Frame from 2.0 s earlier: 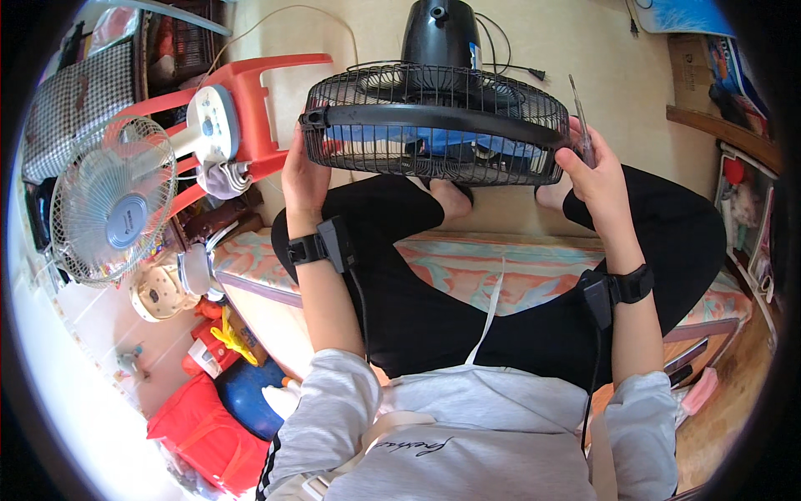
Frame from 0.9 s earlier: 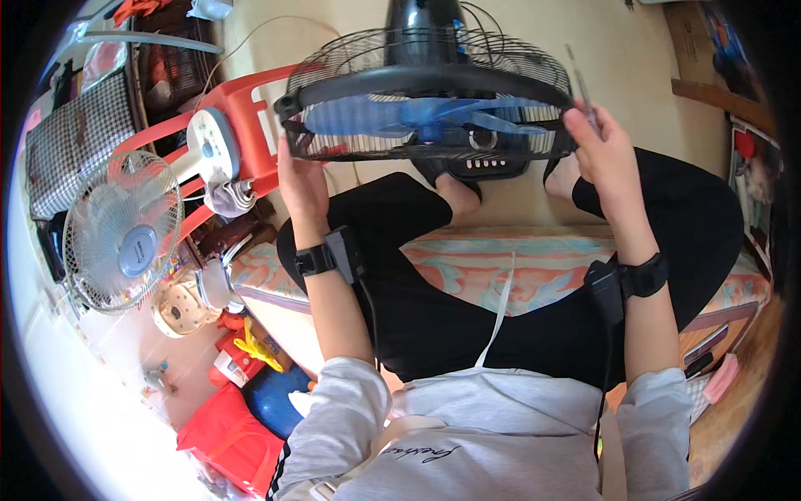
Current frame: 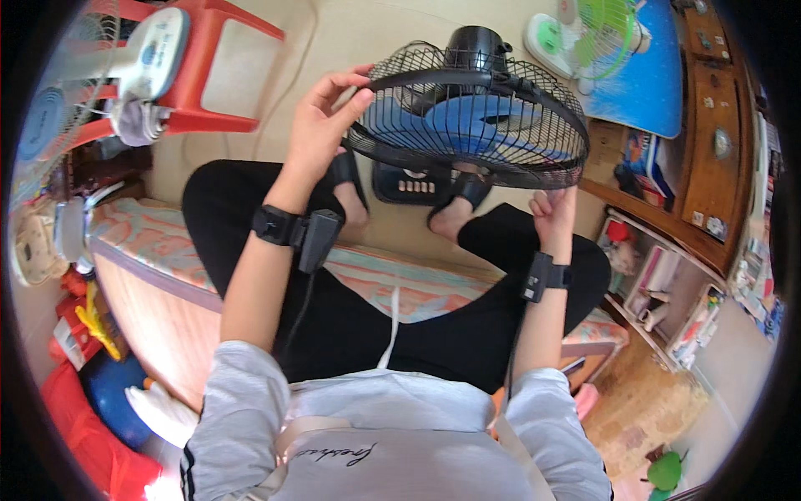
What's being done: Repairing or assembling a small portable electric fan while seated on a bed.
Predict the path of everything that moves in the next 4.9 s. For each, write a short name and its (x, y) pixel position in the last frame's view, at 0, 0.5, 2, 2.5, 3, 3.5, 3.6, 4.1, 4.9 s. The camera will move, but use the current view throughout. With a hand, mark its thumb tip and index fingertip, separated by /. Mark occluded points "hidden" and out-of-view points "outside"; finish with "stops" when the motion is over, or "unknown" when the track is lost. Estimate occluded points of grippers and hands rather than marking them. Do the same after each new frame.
black table fan with blue blades: (463, 115) (494, 136) (499, 149) (492, 148) (488, 140) (446, 149) (441, 158) (429, 205) (434, 216)
clear-handled screwdriver: hidden hidden hidden hidden hidden hidden hidden (529, 238) (467, 259)
left hand: (371, 97)/(369, 84) (415, 133)/(410, 118) (412, 142)/(397, 122) (396, 140)/(376, 122) (386, 136)/(374, 113) (348, 135)/(355, 107) (341, 146)/(351, 118) (358, 214)/(363, 157) (384, 240)/(393, 187)
right hand: (577, 170)/(552, 168) (583, 188)/(564, 184) (584, 196)/(569, 195) (584, 194)/(569, 195) (582, 189)/(562, 191) (547, 199)/(524, 207) (541, 203)/(518, 210) (520, 239)/(517, 242) (490, 272)/(486, 257)

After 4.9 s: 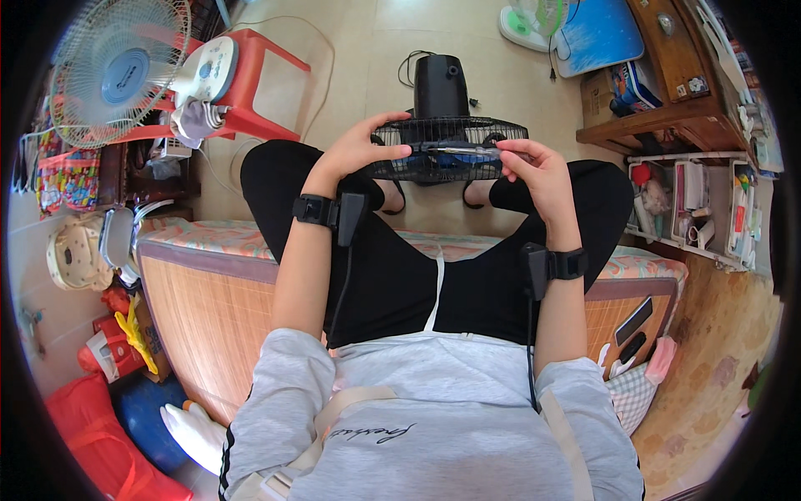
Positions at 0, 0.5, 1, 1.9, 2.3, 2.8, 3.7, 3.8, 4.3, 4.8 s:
left hand: (409, 153)/(409, 121) (411, 155)/(412, 118) (410, 156)/(412, 119) (409, 153)/(413, 117) (409, 156)/(410, 120) (387, 163)/(392, 133) (389, 164)/(391, 147) (390, 163)/(392, 147) (401, 166)/(402, 148) unknown
right hand: (504, 156)/(497, 146) (510, 156)/(503, 148) (511, 162)/(504, 155) (502, 161)/(502, 176) (511, 153)/(503, 148) (498, 162)/(492, 146) (495, 166)/(494, 154) (496, 167)/(495, 153) (495, 164)/(488, 151) (496, 161)/(488, 149)

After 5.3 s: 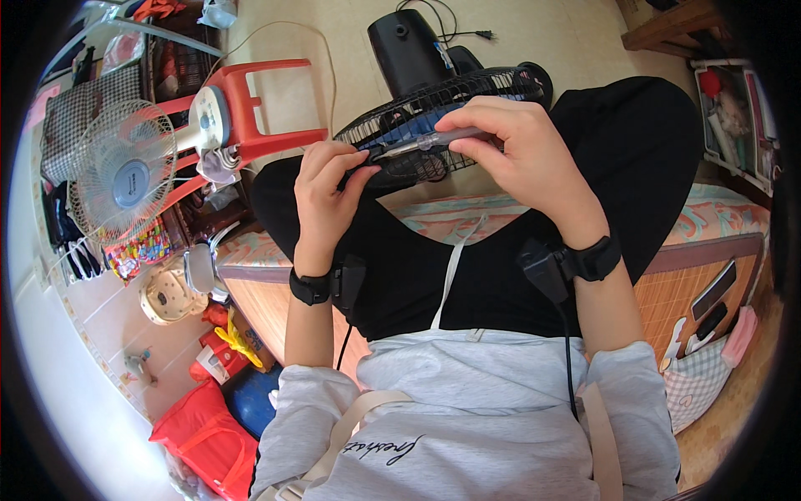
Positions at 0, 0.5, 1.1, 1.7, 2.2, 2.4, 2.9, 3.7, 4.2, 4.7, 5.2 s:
black table fan with blue blades: (428, 98) (427, 99) (418, 107) (416, 102) (415, 101) (415, 103) (410, 103) (407, 107) stops
clear-handled screwdriver: (431, 142) (430, 142) (433, 141) (438, 140) (442, 129) (442, 132) (451, 130) (424, 132) (449, 132) (444, 126) (448, 132)
left hand: (371, 170)/(359, 156) (373, 165)/(362, 153) (381, 176)/(362, 130) (385, 174)/(366, 110) (392, 178)/(369, 113) (389, 180)/(370, 113) (386, 175)/(374, 110) (396, 171)/(374, 108) (398, 170)/(376, 105) (396, 168)/(374, 107) (392, 164)/(373, 104)
right hand: (459, 143)/(450, 125) (452, 138)/(454, 134) (472, 150)/(465, 124) (482, 147)/(463, 138) (467, 120)/(473, 126) (467, 117)/(476, 126) (470, 145)/(470, 124) (457, 136)/(444, 119) (460, 118)/(475, 140) (466, 132)/(453, 111) (463, 127)/(478, 139)

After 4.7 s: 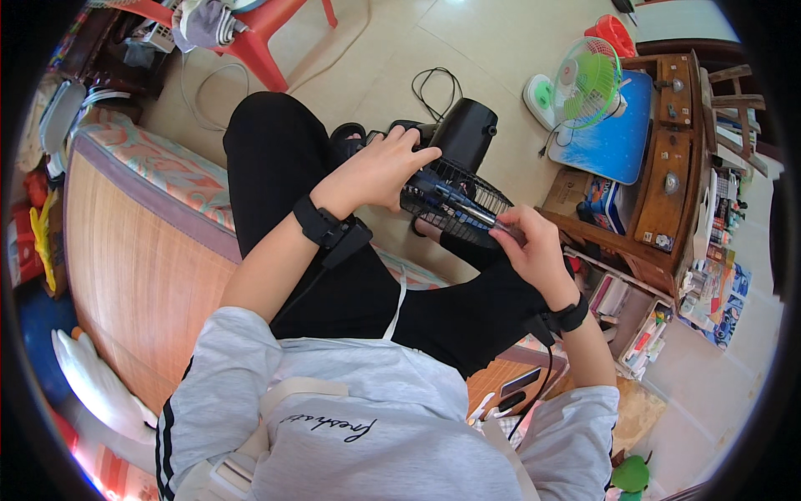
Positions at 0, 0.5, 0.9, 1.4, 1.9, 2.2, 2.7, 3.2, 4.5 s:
clear-handled screwdriver: (486, 219) (475, 219) (487, 225) (482, 222) (489, 227) (521, 237) (512, 245) (508, 247) (483, 234)
left hand: (399, 202)/(436, 154) (396, 195)/(438, 152) (399, 198)/(437, 152) (397, 197)/(437, 151) (396, 199)/(441, 150) (405, 205)/(434, 143) (423, 168)/(424, 151) (433, 187)/(438, 149) (427, 205)/(440, 164)
right hand: (495, 233)/(503, 219) (491, 227)/(491, 238) (489, 234)/(493, 233) (492, 235)/(500, 221) (490, 227)/(491, 224) (508, 243)/(518, 243) (489, 246)/(487, 238) (506, 261)/(509, 239) (493, 251)/(501, 243)

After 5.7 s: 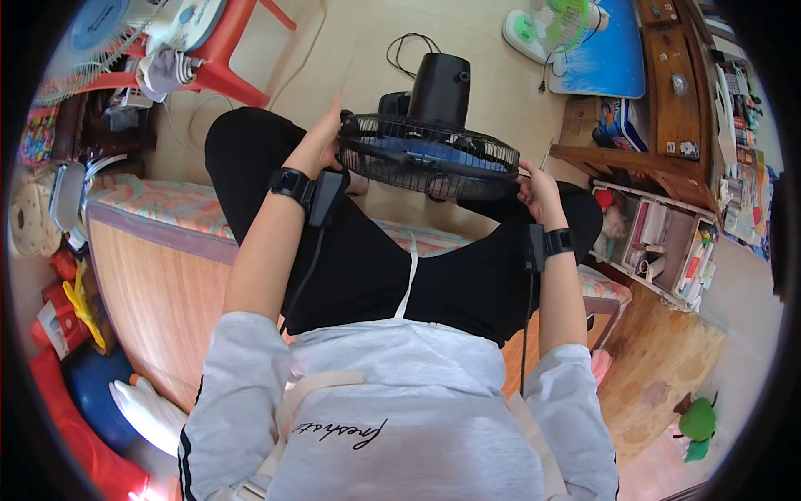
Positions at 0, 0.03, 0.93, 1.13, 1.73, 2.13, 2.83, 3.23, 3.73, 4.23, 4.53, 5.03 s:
clear-handled screwdriver: (542, 165) (535, 168) (526, 173) (524, 171) (520, 173) (522, 171) (522, 171) (529, 172) (530, 171) hidden hidden hidden
left hand: (339, 90)/(348, 121) (336, 91)/(347, 123) (310, 108)/(338, 135) (309, 107)/(340, 134) (306, 106)/(305, 141) (314, 101)/(309, 136) unknown
right hand: (525, 160)/(518, 168) (524, 159)/(516, 166) (512, 173)/(503, 174) (506, 175)/(499, 175) (505, 177)/(499, 176) (503, 173)/(497, 175) (515, 171)/(507, 168) stops

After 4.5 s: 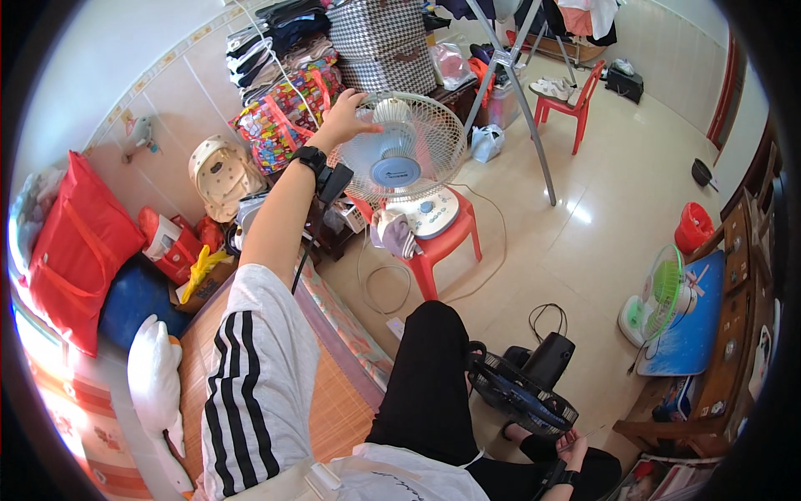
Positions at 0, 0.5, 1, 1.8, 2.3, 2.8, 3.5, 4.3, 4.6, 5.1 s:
left hand: (379, 131)/(362, 93) (384, 126)/(375, 107) (386, 127)/(370, 93) (390, 147)/(382, 99) (375, 161)/(361, 99) (361, 169)/(329, 122) (514, 402)/(497, 368) (516, 413)/(526, 404) (517, 408)/(521, 401) (517, 416)/(523, 405)
right hand: (577, 431)/(572, 427) (579, 433)/(572, 428) (577, 432)/(574, 428) (611, 447)/(606, 442) (611, 423)/(608, 417) (579, 461)/(579, 454) (584, 433)/(584, 431) (558, 454)/(562, 451) (571, 451)/(568, 451) (576, 458)/(571, 454)

